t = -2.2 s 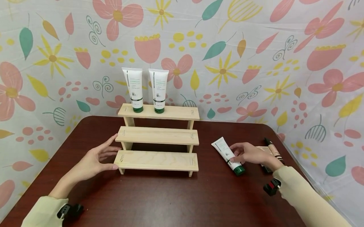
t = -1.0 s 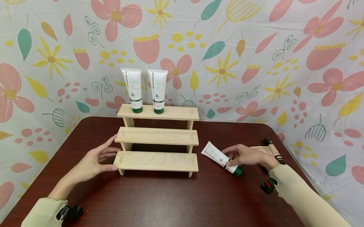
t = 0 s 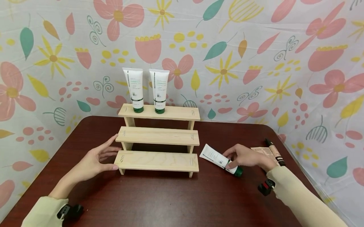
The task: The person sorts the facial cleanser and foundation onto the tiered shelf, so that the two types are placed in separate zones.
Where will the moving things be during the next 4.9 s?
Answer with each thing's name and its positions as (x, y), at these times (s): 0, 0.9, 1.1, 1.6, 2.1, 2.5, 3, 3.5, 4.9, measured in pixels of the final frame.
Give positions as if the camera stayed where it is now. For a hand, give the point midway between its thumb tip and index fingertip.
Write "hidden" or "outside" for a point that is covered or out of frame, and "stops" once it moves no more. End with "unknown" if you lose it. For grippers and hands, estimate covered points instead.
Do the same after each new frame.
white facial cleanser tube with green cap: (221, 160) (223, 143) (222, 139) (218, 128) (211, 112) (202, 102) (192, 95) (184, 93) (182, 92)
right hand: (229, 162) (231, 147) (230, 143) (226, 132) (217, 116) (207, 108) (197, 101) (189, 98) (187, 97)

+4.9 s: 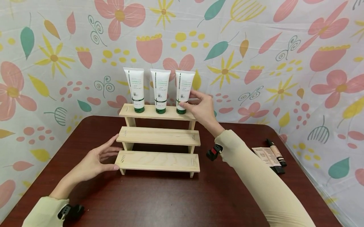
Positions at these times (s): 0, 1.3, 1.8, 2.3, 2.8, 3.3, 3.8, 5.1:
beige BB cream tube with black cap: (264, 160) (264, 160) (264, 160) (264, 160) (263, 160) (259, 163) (254, 165) (242, 171)
right hand: (188, 97) (247, 135) (269, 149) (273, 156) (272, 159) (263, 160) (258, 163) (248, 170)

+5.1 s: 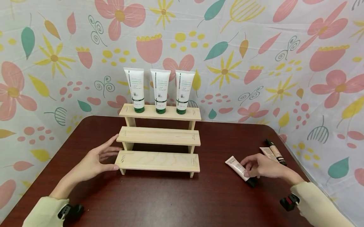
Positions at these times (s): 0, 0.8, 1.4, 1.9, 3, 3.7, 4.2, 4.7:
beige BB cream tube with black cap: (242, 171) (239, 172) (235, 163) (225, 156) (195, 145) (163, 134) (147, 126) (137, 123)
right hand: (248, 170) (247, 173) (242, 165) (232, 159) (201, 148) (170, 137) (153, 127) (143, 124)

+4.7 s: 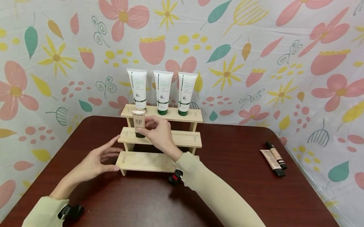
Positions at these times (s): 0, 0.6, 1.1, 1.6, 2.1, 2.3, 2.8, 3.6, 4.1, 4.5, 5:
right hand: (145, 125) (142, 125) (142, 127) (148, 127) (161, 128) (166, 130) (183, 135) (220, 136) (245, 146) (264, 154) (280, 159)

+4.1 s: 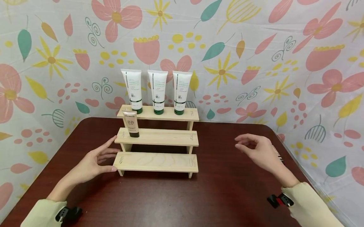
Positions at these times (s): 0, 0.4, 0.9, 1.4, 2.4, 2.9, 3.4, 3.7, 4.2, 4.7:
beige BB cream tube with black cap: (270, 160) (270, 160) (270, 160) (270, 160) (259, 161) (248, 165) (246, 166) (245, 166) (244, 168) (240, 169)
right hand: (241, 144) (261, 151) (277, 156) (277, 155) (264, 158) (253, 161) (253, 163) (252, 164) (250, 168) (249, 170)

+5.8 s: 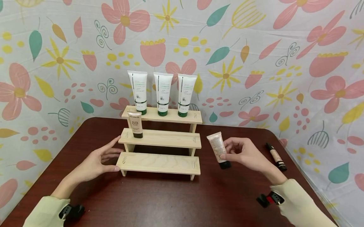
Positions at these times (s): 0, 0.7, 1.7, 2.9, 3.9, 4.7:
beige BB cream tube with black cap: (220, 151) (192, 142) (166, 129) (157, 125) stops
right hand: (227, 153) (198, 145) (172, 131) (164, 128) (168, 128) (192, 136)

